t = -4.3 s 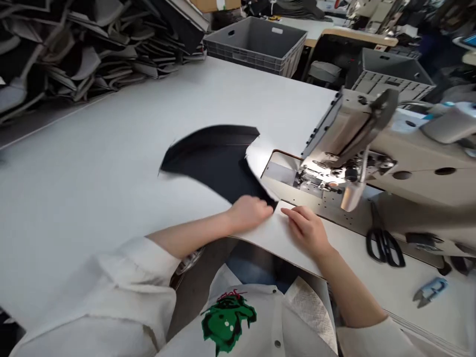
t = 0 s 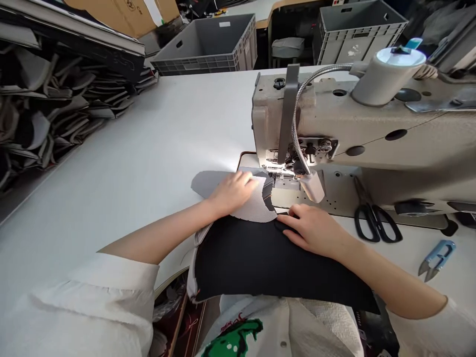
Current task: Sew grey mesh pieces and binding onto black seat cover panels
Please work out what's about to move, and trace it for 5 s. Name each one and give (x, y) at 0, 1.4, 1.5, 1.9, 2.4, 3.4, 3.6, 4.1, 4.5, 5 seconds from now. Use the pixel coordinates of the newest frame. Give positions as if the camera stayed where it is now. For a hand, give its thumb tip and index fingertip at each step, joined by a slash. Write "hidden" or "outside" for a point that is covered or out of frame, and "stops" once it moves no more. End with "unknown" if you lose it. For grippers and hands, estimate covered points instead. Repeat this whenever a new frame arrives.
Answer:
black seat cover panel: (271, 266) (272, 258) (271, 258) (268, 255) (267, 260) (265, 233) (271, 235) (268, 227) (265, 221) (250, 210)
grey mesh piece: (238, 195) (243, 190) (242, 190) (241, 185) (243, 187) (248, 164) (240, 155) (242, 143) (243, 142) (251, 148)
left hand: (248, 190)/(254, 183) (253, 210)/(272, 192) (253, 208)/(272, 191) (253, 203)/(268, 194) (251, 202)/(272, 193) (261, 184)/(272, 183) (269, 194)/(274, 192) (267, 185)/(271, 185) (267, 183)/(271, 186) (266, 180)/(270, 185)
right hand: (286, 230)/(279, 220) (286, 227)/(278, 213) (287, 227)/(279, 213) (286, 226)/(279, 212) (286, 229)/(278, 215) (284, 207)/(276, 196) (283, 209)/(277, 198) (295, 211)/(275, 196) (288, 205)/(273, 198) (278, 208)/(268, 197)

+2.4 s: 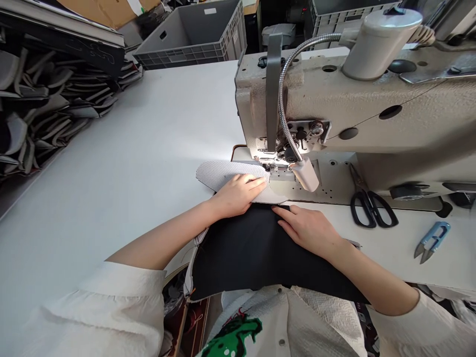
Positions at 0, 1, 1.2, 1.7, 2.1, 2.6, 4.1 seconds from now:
black seat cover panel: (264, 253) (260, 228) (267, 230) (263, 223) (259, 217) (244, 207) (244, 196)
grey mesh piece: (237, 180) (239, 158) (231, 149) (231, 136) (231, 135) (242, 140) (251, 125)
left hand: (246, 196)/(267, 186) (255, 178)/(266, 175) (263, 187)/(269, 184) (261, 178)/(265, 178) (261, 176)/(266, 179) (260, 173)/(265, 178) (259, 167)/(262, 171)
right hand: (282, 221)/(274, 208) (280, 199)/(271, 188) (279, 201)/(272, 191) (290, 202)/(269, 188) (283, 196)/(268, 191) (274, 200)/(263, 190) (270, 194)/(260, 181)

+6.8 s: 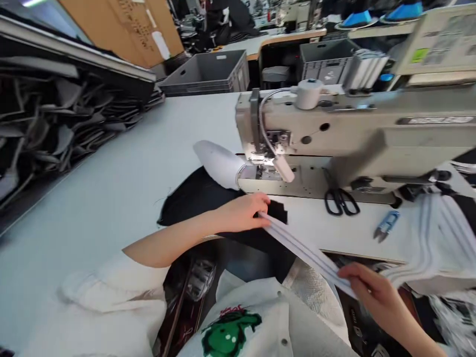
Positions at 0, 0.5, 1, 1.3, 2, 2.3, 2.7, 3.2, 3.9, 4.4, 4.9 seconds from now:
black seat cover panel: (208, 198) (208, 198) (201, 235) (203, 216) (243, 241) (258, 283) (255, 283) (252, 273) (258, 271) (261, 269) (261, 255)
grey mesh piece: (219, 165) (219, 165) (209, 172) (208, 170) (228, 179) (203, 205) (204, 200) (213, 196) (213, 196) (213, 195) (217, 187)
white striped binding tape: (305, 253) (291, 224) (267, 228) (265, 229) (274, 218) (255, 203) (251, 202) (253, 196) hidden hidden (376, 215)
left hand: (270, 227)/(262, 224) (255, 203)/(244, 206) (230, 200)/(234, 191) (199, 246)/(218, 220) (218, 249)/(237, 231) (233, 245)/(239, 214) (224, 225)/(237, 206) (238, 201)/(242, 194) (240, 207)/(242, 194) (240, 206)/(243, 193) (243, 200)/(247, 187)
right hand: (351, 276)/(341, 279) (330, 239)/(326, 247) (246, 211)/(238, 204) (251, 200)/(243, 194) (255, 199)/(249, 196) (251, 215)/(247, 194) (248, 218)/(247, 191) (257, 201)/(248, 190) (260, 202)/(247, 191) (261, 200)/(250, 197) (257, 197)/(249, 194)

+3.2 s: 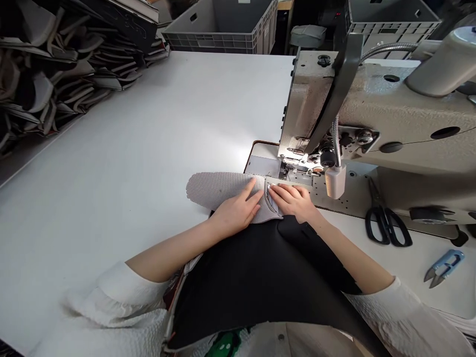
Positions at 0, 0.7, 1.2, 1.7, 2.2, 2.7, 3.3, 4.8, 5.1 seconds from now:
black seat cover panel: (260, 278) (267, 275) (270, 275) (271, 258) (269, 247) (270, 242) (275, 240) (282, 231) (275, 225)
grey mesh piece: (227, 192) (227, 192) (227, 192) (232, 181) (243, 168) (245, 165) (255, 167) (266, 155) (266, 150)
white striped binding tape: (275, 198) hidden hidden outside outside outside outside outside outside
left hand: (258, 205)/(261, 193) (258, 210)/(261, 193) (259, 210)/(262, 192) (263, 201)/(268, 186) (271, 193)/(278, 178) (273, 192)/(280, 177) (271, 204)/(281, 192) (267, 193)/(281, 187) (261, 185)/(275, 181)
right hand: (280, 205)/(269, 189) (281, 205)/(267, 189) (285, 205)/(271, 198) (281, 200)/(269, 194) (284, 196)/(278, 177) (287, 192)/(277, 184) (293, 183)/(290, 186) (293, 179)/(293, 189) (293, 185)/(286, 184)

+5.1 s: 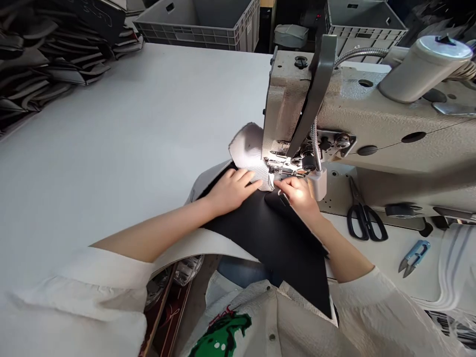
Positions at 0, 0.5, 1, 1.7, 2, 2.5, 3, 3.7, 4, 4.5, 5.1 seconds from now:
black seat cover panel: (264, 228) (263, 230) (262, 229) (257, 215) (253, 204) (252, 207) (251, 203) (229, 288) (232, 270) (224, 267) (220, 258)
grey mesh piece: (250, 154) (249, 149) (250, 149) (250, 136) (248, 127) (249, 130) (247, 134) (227, 196) (224, 179) (223, 200) (212, 198)
white striped binding tape: (455, 266) (453, 265) (455, 268) (449, 264) (448, 264) (461, 278) outside (332, 310) (337, 304) (335, 301) (319, 298)
black-handled scissors: (364, 215) (364, 215) (364, 215) (364, 215) (364, 215) (364, 215) (364, 215) (364, 215) (356, 216) (333, 233) (294, 233)
left hand: (246, 189)/(262, 185) (251, 193)/(267, 187) (252, 192)/(267, 187) (254, 180)/(265, 178) (256, 177)/(265, 173) (255, 179)/(264, 175) (243, 223)/(253, 199) (233, 286)/(238, 260) (260, 219)/(254, 211) (254, 209)/(253, 211) (251, 208)/(251, 210)
right hand: (279, 189)/(272, 188) (281, 188)/(275, 192) (279, 190)/(274, 192) (275, 188)/(267, 179) (275, 187)/(268, 179) (276, 184)/(269, 182) (276, 191)/(273, 199) (297, 223)/(288, 211) (353, 234)/(348, 220) (339, 243)/(330, 226) (277, 241)/(274, 220)

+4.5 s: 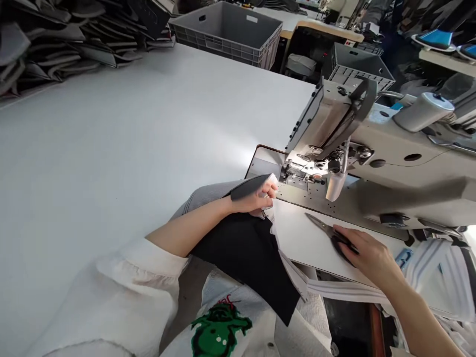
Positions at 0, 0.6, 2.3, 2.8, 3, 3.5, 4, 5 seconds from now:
black seat cover panel: (242, 250) (239, 241) (165, 203) (167, 219) (159, 213) (153, 213) (145, 212) (217, 215)
grey mesh piece: (253, 187) (247, 182) (35, 244) outside stops
white striped binding tape: (338, 290) (325, 286) hidden hidden hidden hidden hidden hidden
black-handled scissors: (335, 235) (302, 230) hidden hidden hidden hidden hidden (373, 240)
left hand: (273, 202)/(271, 204) (273, 199)/(272, 201) (125, 185)/(120, 185) outside outside outside outside (40, 281)/outside
right hand: (342, 241)/(335, 226) (290, 232)/(287, 214) unknown

